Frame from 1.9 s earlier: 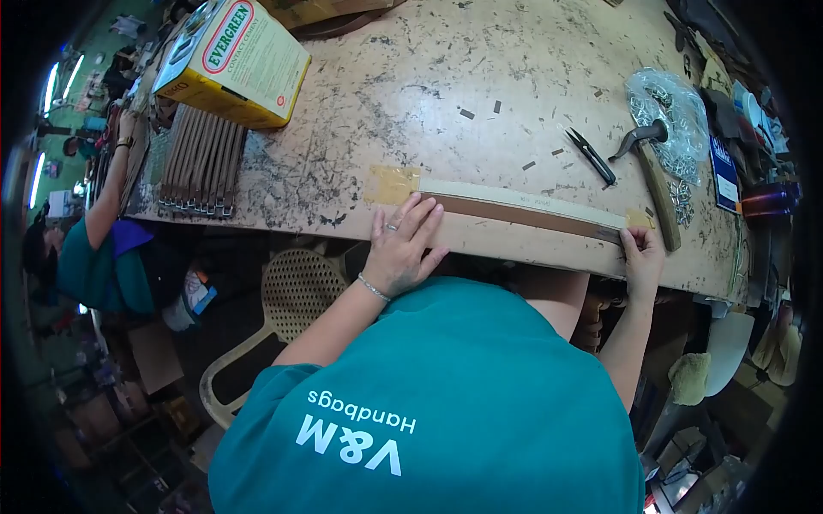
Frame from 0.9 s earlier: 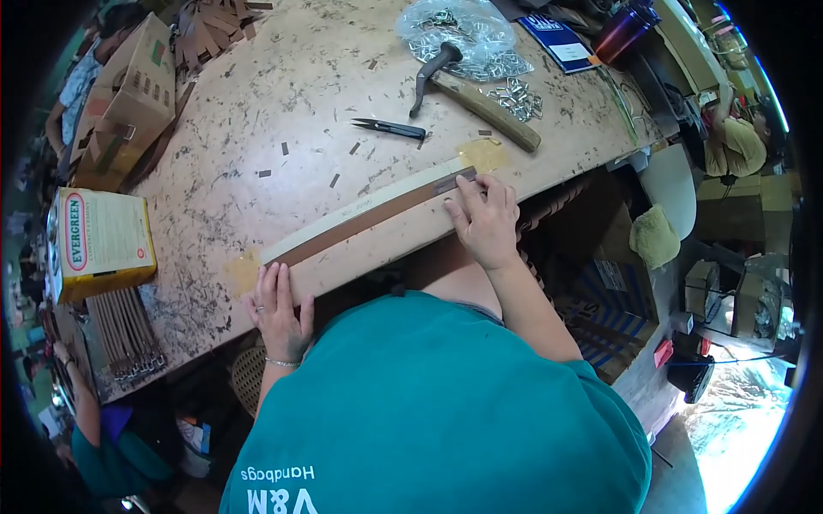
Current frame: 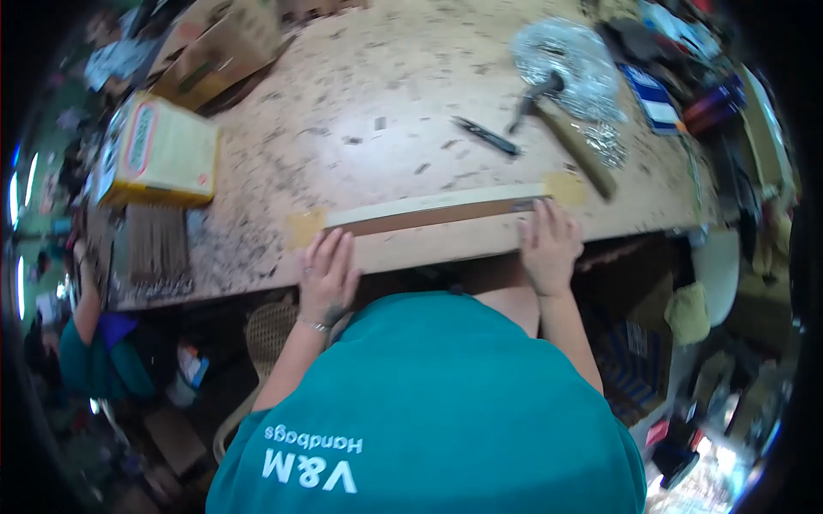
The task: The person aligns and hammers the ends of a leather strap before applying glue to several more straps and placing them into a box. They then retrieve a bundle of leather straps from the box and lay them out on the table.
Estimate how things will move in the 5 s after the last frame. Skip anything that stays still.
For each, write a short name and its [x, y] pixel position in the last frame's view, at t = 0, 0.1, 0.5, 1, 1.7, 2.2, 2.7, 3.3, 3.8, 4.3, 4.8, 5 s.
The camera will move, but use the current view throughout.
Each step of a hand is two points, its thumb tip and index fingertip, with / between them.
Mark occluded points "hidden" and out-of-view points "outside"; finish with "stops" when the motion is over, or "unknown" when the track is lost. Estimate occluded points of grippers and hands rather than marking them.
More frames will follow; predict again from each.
brown leather strap: [437, 215] [429, 217] [426, 217] [412, 221] [442, 214] [439, 216] [437, 216] [433, 216] [430, 215] [434, 215] [433, 214] [422, 219]
rectangular metal ring: hidden hidden hidden hidden hidden [564, 202] [561, 199] [544, 202] [536, 199] hidden hidden hidden
left hand: [357, 268]/[347, 236] [356, 269]/[345, 236] [356, 269]/[344, 239] [491, 225]/[495, 210] [537, 212]/[535, 194] [537, 211]/[535, 192] [538, 210]/[536, 195] [531, 198]/[531, 194] [532, 206]/[530, 192] [528, 202]/[529, 195] [522, 192]/[522, 184] [512, 210]/[513, 196]
right hand: [526, 223]/[540, 203] [525, 223]/[537, 201] [523, 221]/[538, 201] [527, 225]/[541, 204] [622, 163]/[625, 164] [567, 200]/[565, 204] [570, 195]/[566, 199] [552, 198]/[550, 199] [536, 211]/[542, 200] [536, 216]/[542, 203] stops

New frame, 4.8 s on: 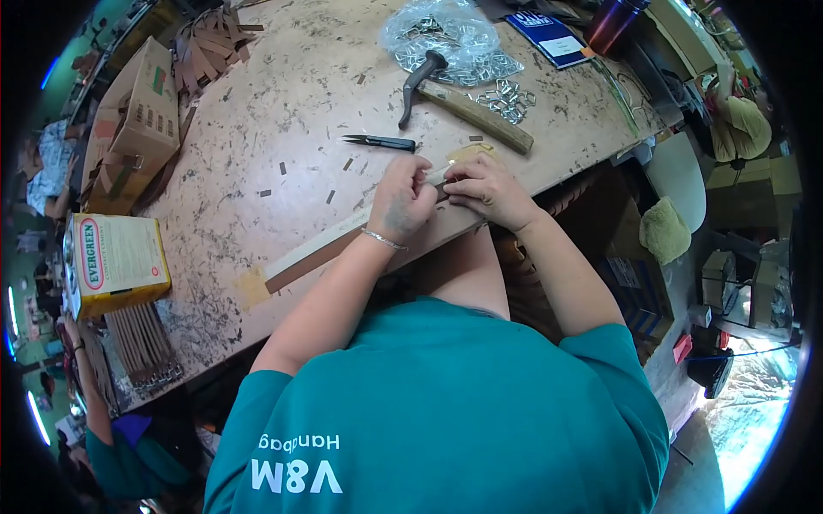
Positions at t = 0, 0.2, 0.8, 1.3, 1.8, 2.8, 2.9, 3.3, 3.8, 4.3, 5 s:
brown leather strap: [351, 236] [341, 245] [353, 237] [352, 237] [351, 238] [346, 242] [344, 242] [348, 240] [341, 245] [336, 248] [327, 252]
wooden-handled hammer: [465, 109] [465, 109] [465, 109] [465, 109] [465, 109] [465, 109] [465, 109] [465, 109] [465, 109] [465, 109] [501, 86]
left hand: [428, 184]/[426, 175] [423, 205]/[419, 191] [441, 200]/[435, 188] [439, 201]/[429, 191] [432, 194]/[425, 187] [413, 199]/[410, 189] [415, 199]/[413, 192] [423, 214]/[429, 199] [413, 225]/[422, 200] [411, 211]/[407, 199] [399, 249]/[398, 222]
right hand: [455, 202]/[451, 190] [455, 201]/[449, 189] [456, 200]/[455, 185] [453, 201]/[451, 190] [456, 201]/[452, 190] [453, 201]/[450, 192] [452, 200]/[450, 193] [458, 204]/[445, 190] [462, 219]/[438, 199] [438, 203]/[430, 196] [489, 123]/[498, 91]

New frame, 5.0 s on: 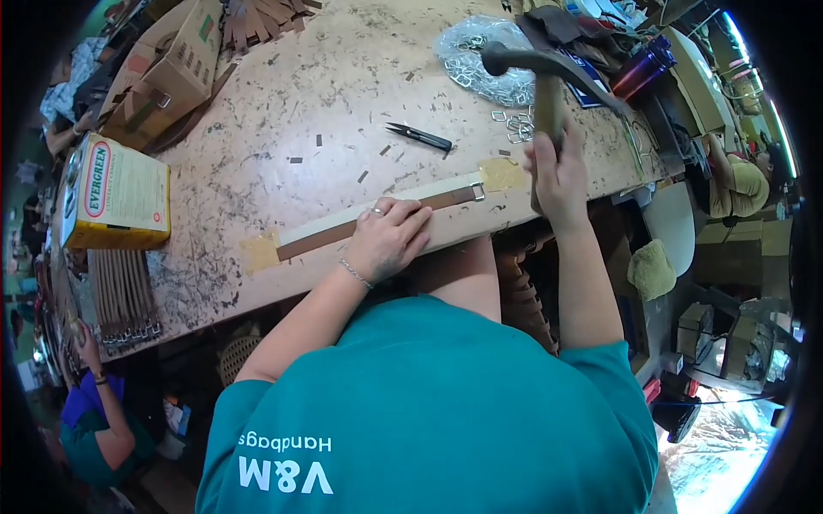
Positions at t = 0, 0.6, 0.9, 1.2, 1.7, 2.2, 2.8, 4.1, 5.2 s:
brown leather strap: [352, 227] [352, 229] [351, 229] [381, 227] [301, 137] hidden hidden hidden hidden
rectangular metal ring: [478, 193] [478, 193] [477, 193] [474, 192] [372, 182] hidden hidden hidden hidden
wooden-handled hammer: [548, 109] [492, 212] [497, 203] [484, 101] [475, 111] [476, 114] [476, 114] [494, 75] [594, 123]
left hand: [423, 237]/[427, 211] [422, 234]/[427, 209] [418, 224]/[418, 203] [412, 220]/[403, 208] [309, 155]/[332, 127] [176, 37]/[168, 35] [290, 177]/[271, 158] stops
right hand: [536, 137]/[544, 113] [499, 232]/[503, 200] [500, 216]/[505, 179] [485, 115]/[479, 80] [504, 139]/[517, 104] [523, 210]/[536, 184] [534, 171]/[547, 157] [498, 83]/[513, 55] [514, 128]/[514, 111]

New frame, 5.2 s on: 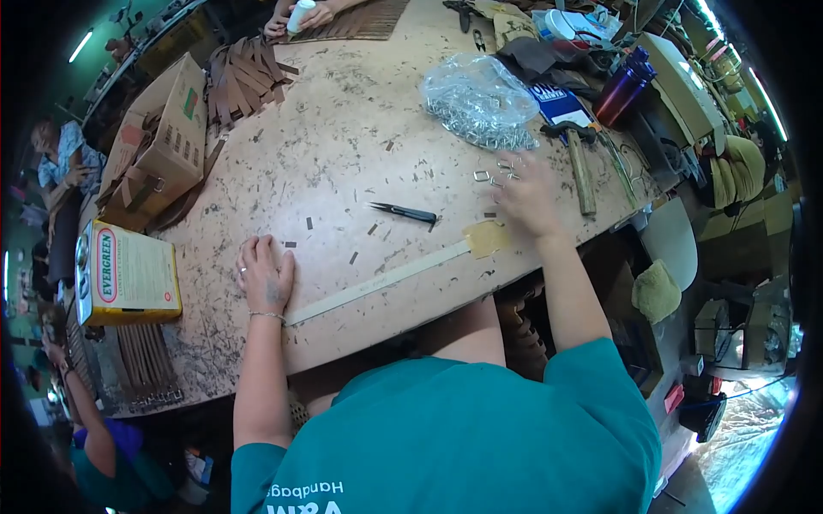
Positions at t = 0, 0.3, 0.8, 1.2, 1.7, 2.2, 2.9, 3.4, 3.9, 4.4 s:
black thread snips: [406, 212] [406, 212] [461, 169] [531, 181] stops
pile of loose metal rings: [504, 172] [518, 167] [528, 176] stops
right hand: [495, 190]/[494, 172] [501, 179]/[501, 169] [476, 188]/[471, 176] [479, 235]/[498, 205] [408, 224]/[436, 183] [324, 195]/[340, 152] [272, 434]/[236, 410] [575, 163]/[582, 152] [662, 147]/[673, 146] [670, 136]/[676, 134]

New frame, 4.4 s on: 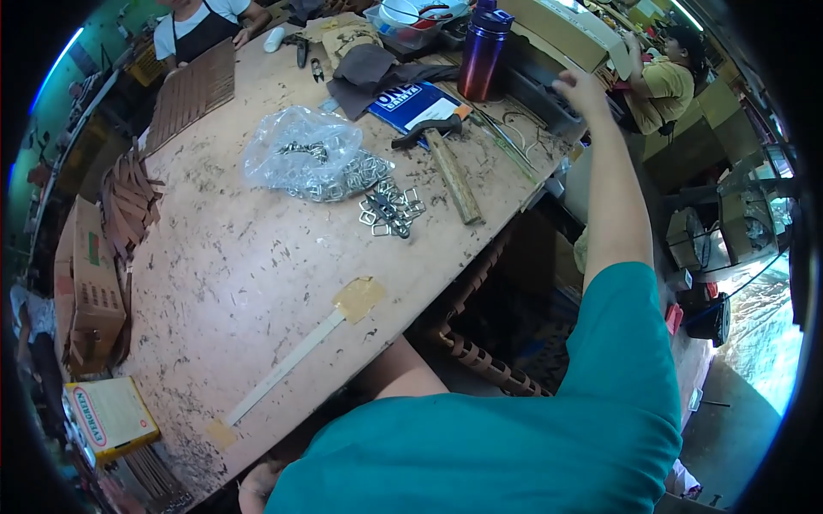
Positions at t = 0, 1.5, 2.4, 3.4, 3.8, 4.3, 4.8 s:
dark brown leather strip: hidden [282, 393] [270, 392] [273, 387] [279, 393] [354, 247] [555, 59]
left hand: [286, 460]/[278, 453] [331, 446]/[314, 418] [240, 429]/[237, 429] [229, 426]/[227, 424] stops
right hand: [554, 82]/[561, 76] [324, 447]/[321, 439] [313, 346]/[320, 337] [315, 349]/[322, 342] [315, 349]/[322, 342] [400, 182]/[397, 181] [568, 75]/[575, 82]

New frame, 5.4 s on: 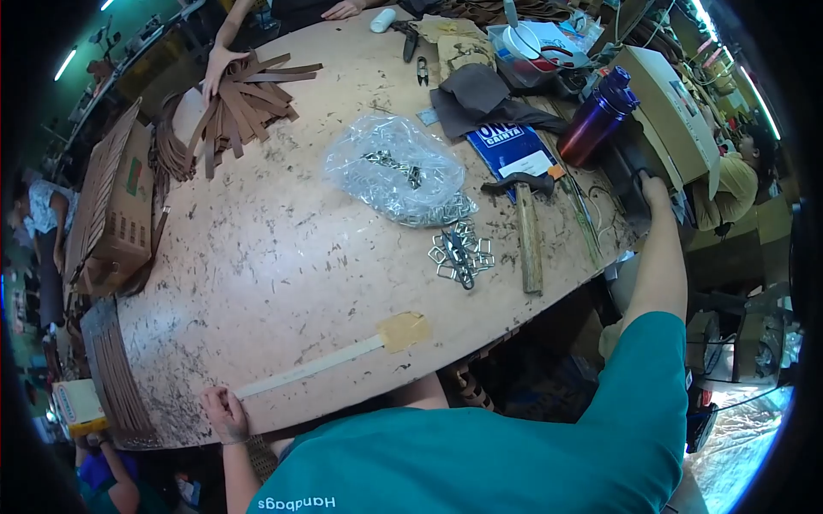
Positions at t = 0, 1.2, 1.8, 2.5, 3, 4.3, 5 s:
bundle of brown leather straps: [242, 103] [242, 103] [230, 173] [292, 144] [302, 156] [248, 250] [246, 270]
long brown leather strap: hidden hidden hidden hidden hidden [204, 186] [229, 167]
left hand: [228, 396]/[224, 392] [230, 409]/[227, 404] [171, 262]/[142, 255] [217, 223]/[200, 212] [221, 155]/[222, 115] [216, 380]/[182, 337] [205, 369]/[185, 336]
right hand: [640, 174]/[647, 182] [407, 367]/[412, 355] [332, 352]/[345, 327] [331, 353]/[346, 326] [331, 352]/[345, 325] [232, 349]/[214, 309] [222, 190]/[240, 147]

